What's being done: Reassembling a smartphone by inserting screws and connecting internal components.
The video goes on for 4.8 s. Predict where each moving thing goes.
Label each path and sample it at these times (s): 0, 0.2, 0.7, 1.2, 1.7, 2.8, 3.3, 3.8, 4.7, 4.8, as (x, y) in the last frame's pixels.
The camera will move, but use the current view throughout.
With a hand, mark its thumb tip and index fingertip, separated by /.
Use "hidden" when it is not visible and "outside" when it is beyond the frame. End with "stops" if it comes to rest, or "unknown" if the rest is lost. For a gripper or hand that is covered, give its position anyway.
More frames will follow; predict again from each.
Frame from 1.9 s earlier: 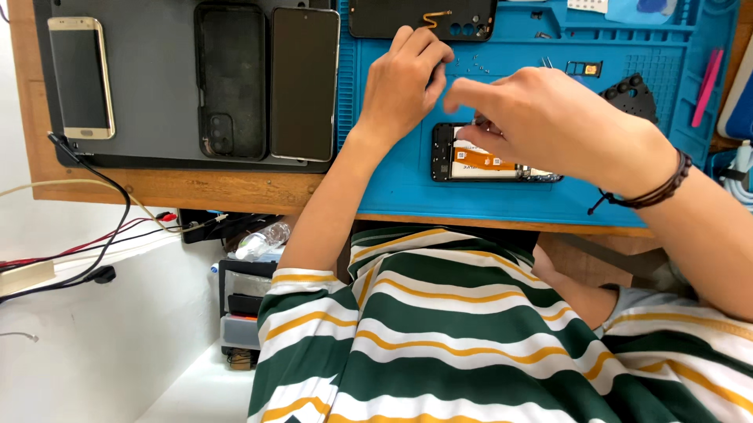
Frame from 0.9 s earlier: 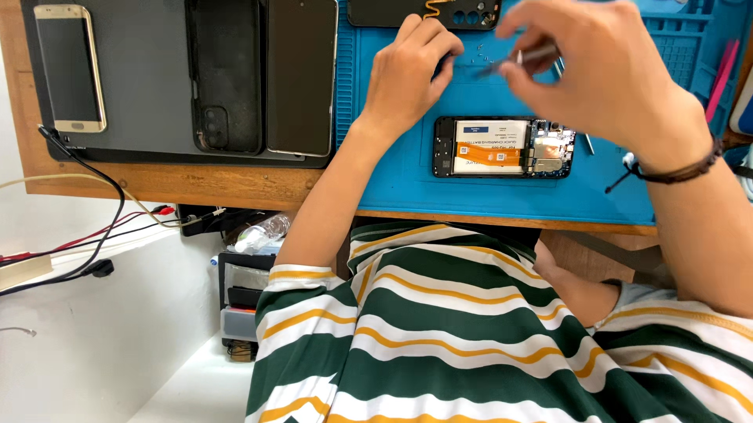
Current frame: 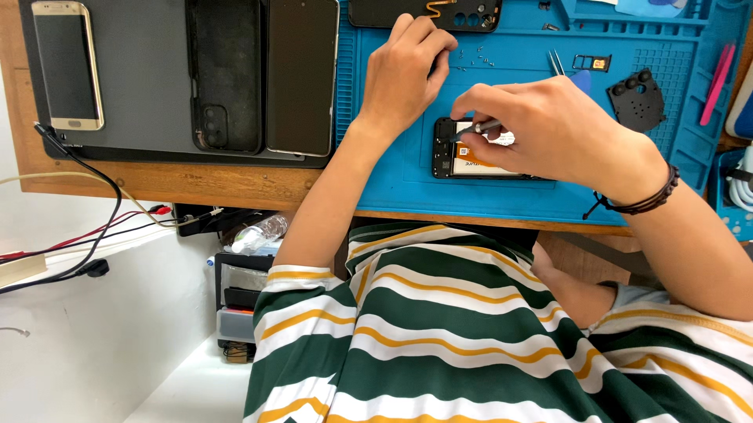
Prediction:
precision screwdriver: (482, 127) (479, 126) hidden hidden hidden hidden hidden hidden (506, 52) (507, 50)
opened smartphone with exposed battery: (501, 149) (501, 149) (507, 152) (508, 136) (504, 135) (513, 130) (515, 130) (505, 134) stops
left hand: (444, 48)/(449, 47) (442, 51)/(449, 49) (441, 185)/(468, 121) (455, 164)/(481, 92) (454, 170)/(482, 86) (449, 170)/(481, 73) (464, 163)/(462, 103) (445, 163)/(478, 87) (465, 69)/(464, 60) (459, 65)/(460, 58)
right hand: (465, 138)/(464, 117) (464, 133)/(461, 114) (452, 134)/(489, 138) (460, 112)/(476, 124) (486, 122)/(470, 125) (485, 108)/(449, 110) (444, 116)/(464, 116) (473, 120)/(422, 91) (500, 62)/(481, 33) (500, 54)/(483, 33)

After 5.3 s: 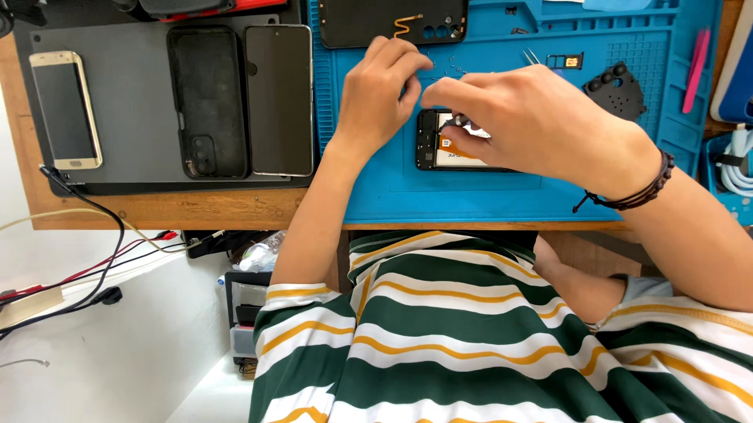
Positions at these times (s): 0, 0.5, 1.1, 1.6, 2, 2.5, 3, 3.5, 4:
precision screwdriver: (459, 120) hidden hidden hidden hidden hidden hidden (467, 78) (484, 92)
left hand: (412, 72)/(425, 68) (420, 103)/(433, 116) (427, 104)/(432, 113) (420, 104)/(422, 119) (421, 103)/(419, 120) (437, 104)/(428, 118) (430, 106)/(432, 116) (440, 103)/(442, 84) (430, 61)/(432, 50)
right hand: (453, 125)/(440, 107) (430, 132)/(465, 134) (448, 137)/(452, 158) (417, 161)/(436, 134) (450, 130)/(430, 141) (464, 136)/(428, 144) (464, 140)/(408, 142) (467, 78)/(434, 64) (476, 101)/(448, 73)

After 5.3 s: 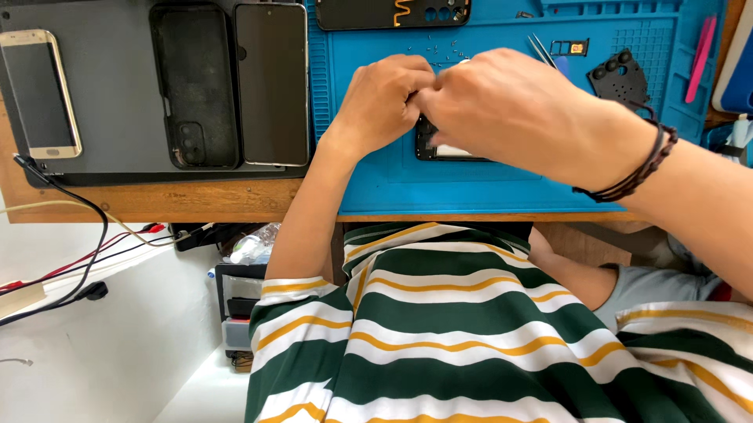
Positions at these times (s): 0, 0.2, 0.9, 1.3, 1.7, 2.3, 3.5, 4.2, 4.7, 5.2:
precision screwdriver: hidden hidden (445, 108) (446, 105) (446, 104) hidden hidden hidden (464, 91) (477, 36)
left hand: (415, 90)/(425, 105) (415, 92)/(424, 106) (435, 57)/(429, 65) (429, 59)/(425, 48) (415, 49)/(414, 51) (428, 172)/(441, 101) (430, 164)/(440, 106) (431, 165)/(444, 97) (441, 103)/(435, 85) (436, 47)/(429, 45)
right hand: (436, 140)/(470, 129) (476, 116)/(454, 130) (412, 122)/(406, 90) (410, 116)/(405, 89) (413, 118)/(418, 88) (470, 136)/(458, 150) (464, 136)/(428, 133) (441, 127)/(436, 128) (470, 94)/(418, 73) (481, 32)/(459, 14)

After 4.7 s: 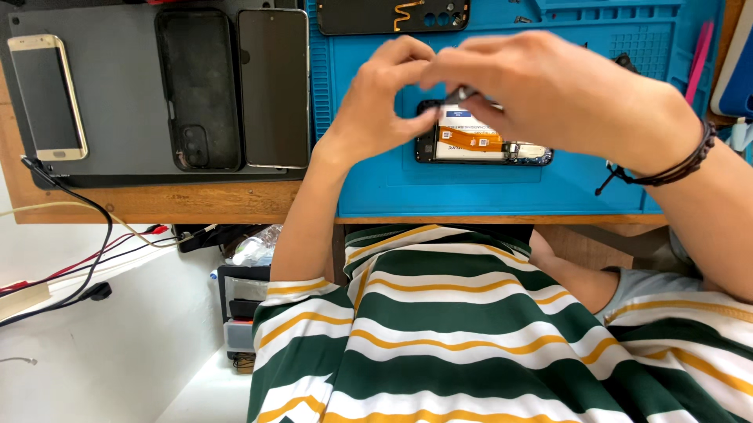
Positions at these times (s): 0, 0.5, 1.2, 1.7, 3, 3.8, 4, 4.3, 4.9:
precision screwdriver: (461, 94) (474, 40) (446, 127) (440, 139) hidden hidden hidden hidden hidden
left hand: (440, 106)/(434, 89) (435, 51)/(428, 49) (423, 113)/(441, 116) (428, 125)/(445, 120) (429, 129)/(447, 115) (432, 130)/(445, 121) (432, 127)/(446, 115) (430, 136)/(445, 118) (438, 122)/(439, 129)
right hand: (468, 97)/(416, 77) (478, 37)/(457, 19) (437, 131)/(410, 103) (431, 140)/(426, 131) (447, 155)/(447, 169) (449, 149)/(438, 160) (456, 149)/(447, 162) (442, 148)/(424, 149) (443, 143)/(370, 145)

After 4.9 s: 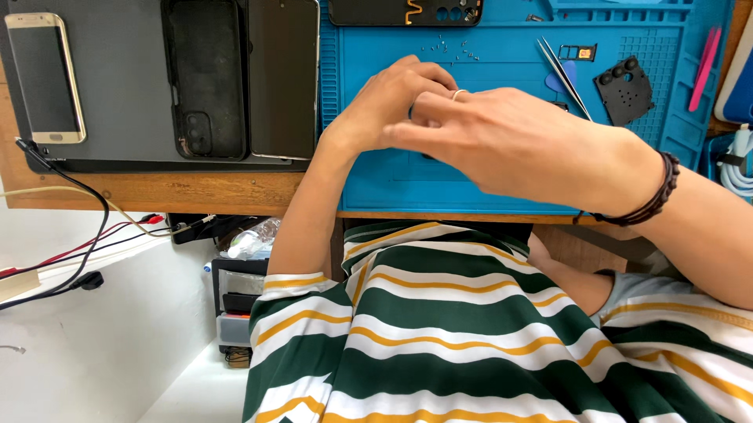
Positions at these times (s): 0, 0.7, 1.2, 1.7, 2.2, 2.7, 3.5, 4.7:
precision screwdriver: hidden (480, 89) (512, 29) (472, 130) hidden hidden hidden hidden
left hand: (449, 117)/(449, 125) (429, 71)/(453, 62) (456, 45)/(453, 39) (461, 108)/(466, 95) (451, 113)/(464, 99) stops
right hand: (456, 138)/(383, 137) (481, 90)/(434, 79) (511, 32)/outside (460, 136)/(431, 120) (451, 139)/(455, 129) (445, 147)/(461, 140) (479, 148)/(484, 169) (440, 173)/(484, 169)

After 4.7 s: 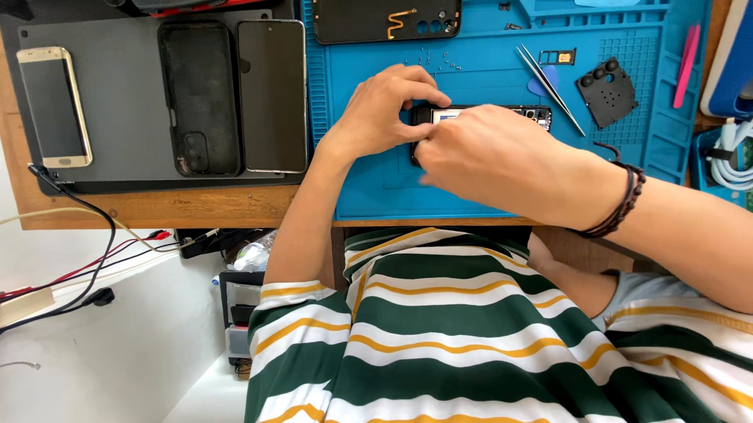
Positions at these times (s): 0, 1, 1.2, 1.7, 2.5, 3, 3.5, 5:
precision screwdriver: hidden hidden hidden hidden hidden hidden (445, 150) (619, 89)
left hand: (436, 122)/(448, 108) (434, 122)/(448, 109) (435, 125)/(447, 107) (427, 121)/(445, 110) (436, 128)/(445, 112) (441, 123)/(445, 112) (446, 126)/(449, 107) (436, 60)/(430, 64)
right hand: (427, 180)/(468, 174) (456, 158)/(458, 174) (461, 158)/(471, 177) (446, 157)/(449, 173) (448, 154)/(422, 147) (433, 173)/(416, 139) (455, 157)/(416, 145) (611, 82)/(622, 79)

